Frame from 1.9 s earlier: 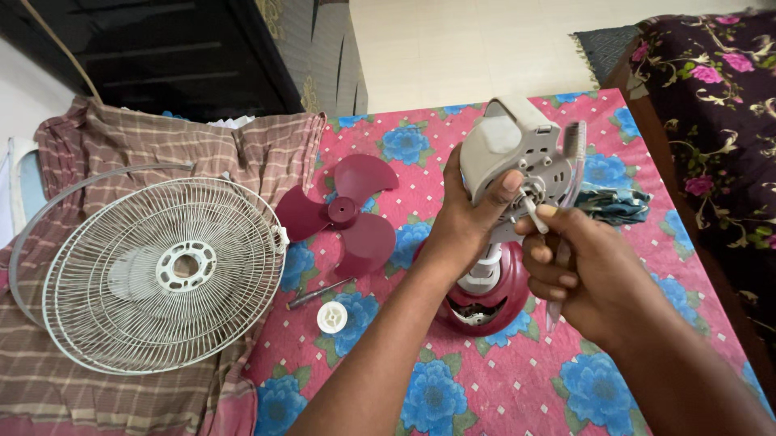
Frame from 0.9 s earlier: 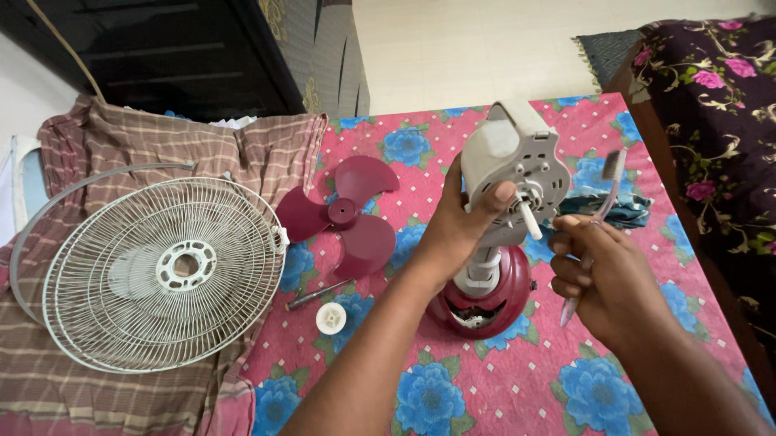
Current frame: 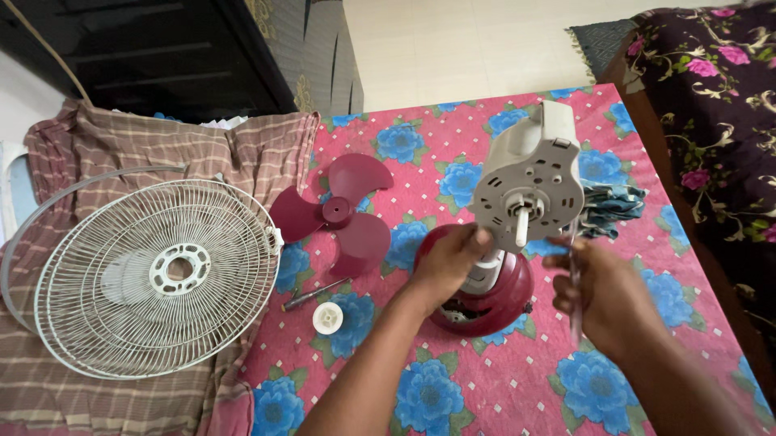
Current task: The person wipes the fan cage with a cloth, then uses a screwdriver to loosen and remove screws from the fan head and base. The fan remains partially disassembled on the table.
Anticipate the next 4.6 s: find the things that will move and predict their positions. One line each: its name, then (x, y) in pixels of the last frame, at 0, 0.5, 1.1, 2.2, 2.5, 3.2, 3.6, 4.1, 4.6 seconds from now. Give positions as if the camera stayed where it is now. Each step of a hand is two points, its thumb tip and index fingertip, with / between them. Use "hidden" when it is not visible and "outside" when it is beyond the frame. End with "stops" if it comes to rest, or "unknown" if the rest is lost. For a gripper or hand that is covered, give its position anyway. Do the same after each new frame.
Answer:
white and maroon fan body: (507, 218) (497, 214) (495, 213) (491, 213) (493, 214) (487, 218) (481, 221) (470, 233) (469, 249)
purple toothbrush: (575, 276) (527, 292) (521, 283) (511, 289) (514, 285) (535, 262) (577, 331) (563, 324) (550, 318)
left hand: (489, 234)/(494, 236) (499, 286)/(475, 241) (489, 279)/(476, 243) (484, 283)/(473, 247) (486, 285)/(476, 243) (506, 281)/(469, 248) (479, 289)/(463, 255) (481, 285)/(459, 256) (481, 276)/(475, 259)
right hand: (575, 242)/(559, 240) (534, 322)/(530, 283) (516, 293)/(511, 262) (514, 317)/(513, 273) (513, 301)/(512, 259) (539, 296)/(535, 260) (571, 338)/(577, 317) (559, 335)/(563, 319) (545, 327)/(551, 308)

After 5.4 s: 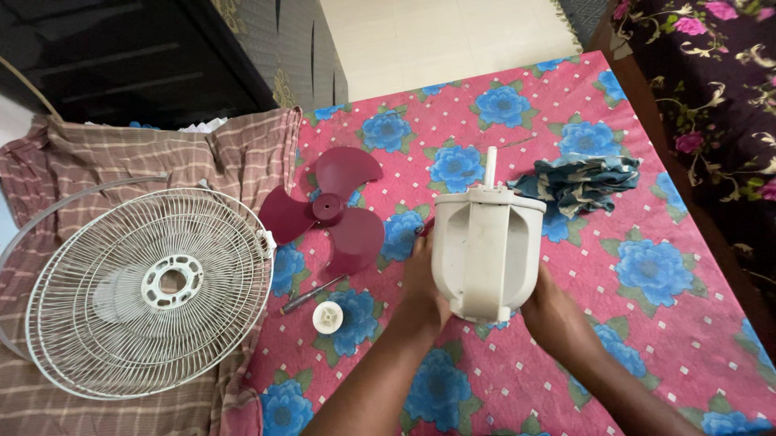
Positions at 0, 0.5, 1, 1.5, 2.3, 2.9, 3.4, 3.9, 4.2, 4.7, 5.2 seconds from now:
white and maroon fan body: (486, 252) (488, 251) (478, 249) (473, 250) (474, 241) (467, 231) (464, 234) (469, 233) (462, 232) (461, 228) (473, 223)
purple toothbrush: hidden hidden (531, 290) (535, 294) (536, 308) (532, 270) (537, 286) (545, 284) (530, 259) (549, 284) (540, 283)
left hand: (474, 271)/(469, 234) (473, 267)/(463, 232) (483, 268)/(480, 228) (488, 271)/(485, 226) (487, 267)/(486, 219) (489, 275)/(491, 222) (479, 284)/(486, 229) (454, 270)/(448, 231) (476, 294)/(465, 229) (454, 291)/(459, 249) (479, 300)/(486, 246)
right hand: (526, 293)/(528, 270) (514, 299)/(513, 278) (530, 301)/(532, 270) (537, 311)/(537, 278) (540, 328)/(544, 292) (532, 289)/(530, 260) (541, 306)/(536, 272) (547, 306)/(545, 272) (530, 272)/(523, 243) (550, 303)/(538, 271) (541, 306)/(539, 273)

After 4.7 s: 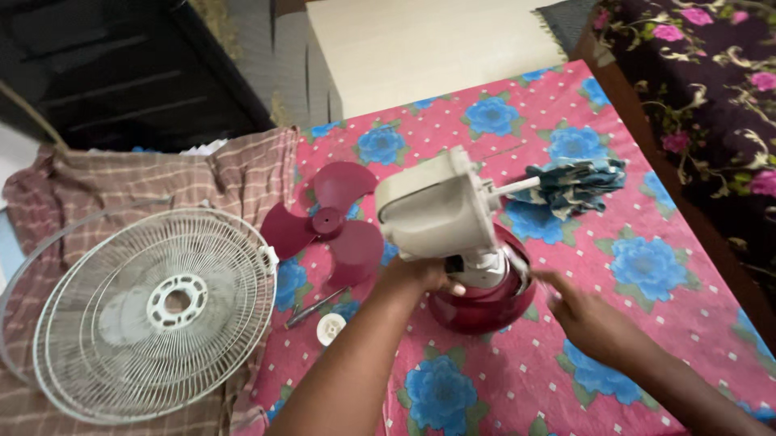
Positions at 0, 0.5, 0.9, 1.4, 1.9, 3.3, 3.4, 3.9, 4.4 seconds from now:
white and maroon fan body: (458, 235) (469, 229) (463, 228) (465, 226) (468, 220) (479, 249) (485, 253) (475, 245) (502, 239)
purple toothbrush: (546, 286) (537, 285) (523, 250) (538, 270) (529, 277) (549, 280) (549, 278) (561, 289) (574, 303)
left hand: (453, 296)/(457, 256) (478, 304)/(483, 251) (473, 305)/(468, 245) (457, 303)/(466, 253) (472, 305)/(453, 241) (465, 308)/(454, 279) (459, 304)/(456, 282) (477, 299)/(481, 290) (473, 274)/(436, 246)
right hand: (548, 304)/(535, 273) (539, 307)/(536, 275) (529, 265)/(519, 236) (546, 289)/(539, 260) (531, 288)/(524, 259) (543, 292)/(544, 273) (540, 282)/(540, 264) (513, 262)/(515, 236) (555, 246)/(548, 228)

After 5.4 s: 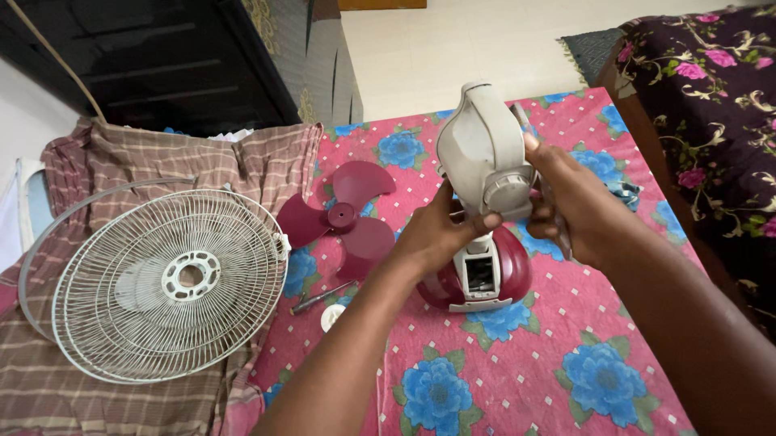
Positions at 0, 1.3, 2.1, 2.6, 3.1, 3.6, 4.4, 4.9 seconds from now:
white and maroon fan body: (485, 203) (487, 195) (488, 188) (491, 189) (487, 188) (493, 190) (490, 197) (480, 200)
purple toothbrush: (544, 188) (555, 146) (573, 173) (574, 176) (568, 226) (550, 226) (481, 297) (557, 252)
left hand: (499, 221)/(464, 182) (528, 201)/(457, 110) (529, 185)/(463, 119) (521, 176)/(455, 122) (521, 172)/(447, 122) (520, 177)/(452, 127) (514, 170)/(448, 122) (486, 168)/(449, 118)
right hand: (534, 137)/(524, 170) (585, 167)/(561, 136) (531, 207)/(564, 197) (525, 209)/(567, 206) (574, 229)/(555, 255) (544, 245)/(534, 267) (491, 300)/(482, 317) (557, 263)/(561, 264)

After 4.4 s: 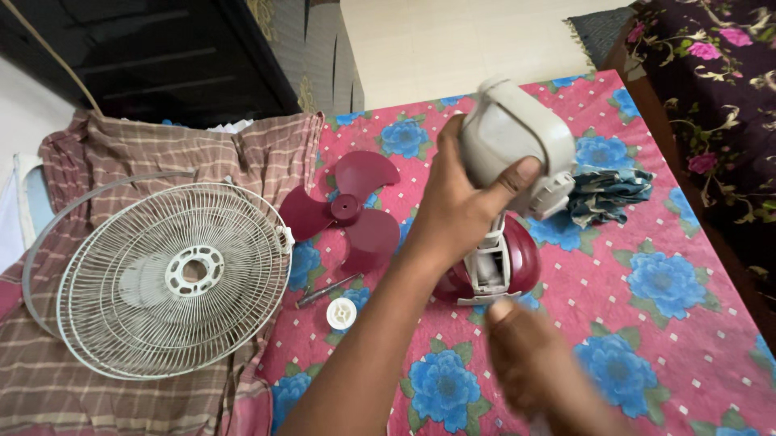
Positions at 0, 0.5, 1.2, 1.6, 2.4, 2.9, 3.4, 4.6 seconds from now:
purple toothbrush: (495, 297) (571, 247) (528, 255) (525, 258) (526, 262) (524, 326) (510, 314) (508, 318)
left hand: (531, 166)/(458, 115) (501, 165)/(459, 111) (504, 251)/(488, 214) (499, 246)/(484, 201) (495, 246)/(482, 200) (494, 250)/(483, 212) (480, 283)/(449, 226) (474, 248)/(444, 219)
right hand: (505, 300)/(496, 318) (571, 258)/(575, 259) (532, 267)/(520, 238) (532, 276)/(519, 249) (533, 278)/(522, 245) (534, 346)/(523, 311) (525, 326)/(528, 316) (508, 328)/(497, 290)

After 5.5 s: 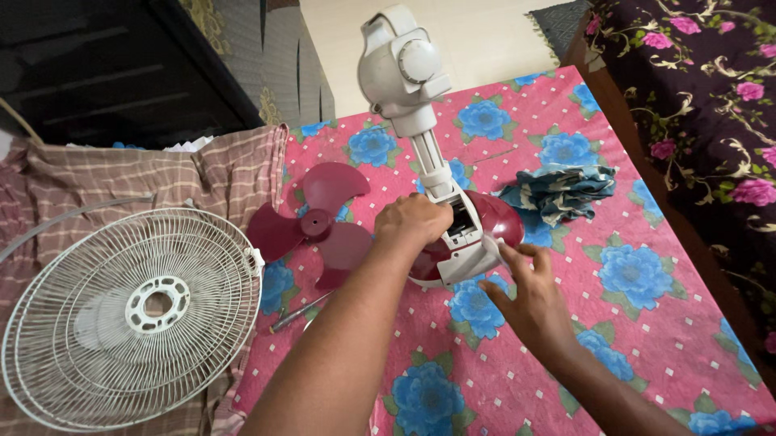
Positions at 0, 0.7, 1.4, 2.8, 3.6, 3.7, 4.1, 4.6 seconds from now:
white and maroon fan body: (433, 163) (425, 164) (443, 195) (470, 229) (496, 227) (498, 227) (499, 225) (488, 226)
purple toothbrush: (502, 257) (501, 237) (517, 273) (548, 259) hidden hidden hidden hidden
slim screwdriver: (297, 314) (297, 314) (297, 314) (297, 314) (297, 314) (297, 314) (270, 327) (354, 267)
left hand: (440, 207)/(422, 211) (431, 210)/(418, 214) (439, 229)/(431, 226) (456, 211)/(451, 229) (339, 287)/(335, 276) (327, 294)/(321, 279) (314, 306)/(315, 295) (359, 259)/(355, 244)
right hand: (484, 287)/(504, 248) (486, 272)/(492, 215) (493, 311)/(506, 248) (531, 285)/(535, 248) (563, 274)/(559, 257) (562, 277)/(560, 258) (567, 272)/(565, 255) (558, 263)/(557, 250)

